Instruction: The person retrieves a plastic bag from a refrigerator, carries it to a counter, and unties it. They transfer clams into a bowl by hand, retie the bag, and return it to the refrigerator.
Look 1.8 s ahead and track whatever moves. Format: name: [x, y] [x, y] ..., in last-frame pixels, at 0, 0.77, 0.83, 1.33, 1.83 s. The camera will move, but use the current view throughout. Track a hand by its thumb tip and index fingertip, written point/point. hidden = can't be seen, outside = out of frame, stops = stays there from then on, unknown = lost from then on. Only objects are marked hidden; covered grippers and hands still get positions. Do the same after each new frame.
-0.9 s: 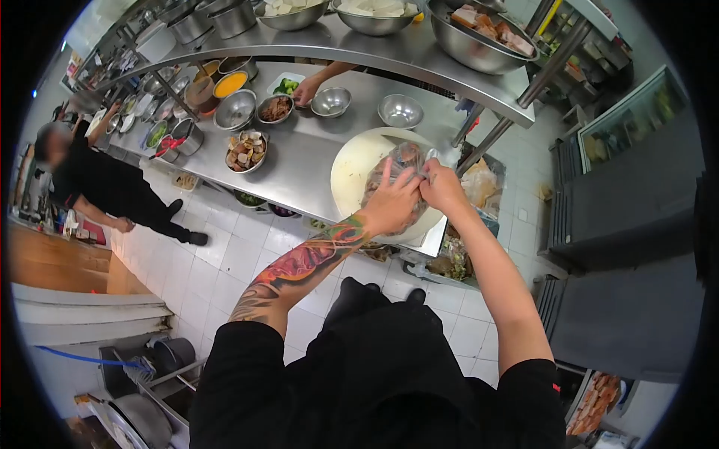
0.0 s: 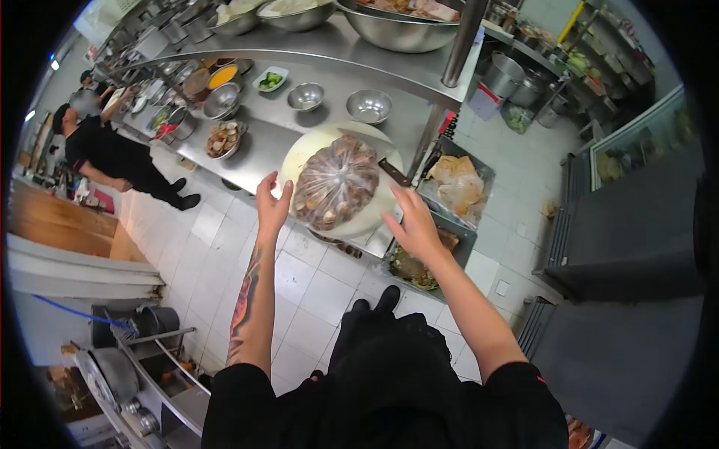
clear plastic bag of clams: [336, 183] [337, 239] [341, 257] [516, 241] [607, 220]
gray refrigerator door: [640, 219] [673, 242] [669, 235] [654, 201] [623, 121]
left hand: [295, 179]/[277, 166] [323, 207]/[305, 221] [321, 228]/[307, 243] [523, 223]/[512, 231] [616, 224]/[612, 226]
right hand: [387, 215]/[394, 188] [670, 227]/[671, 226] [682, 225]/[682, 225] [663, 183]/[664, 181] [611, 102]/[619, 92]

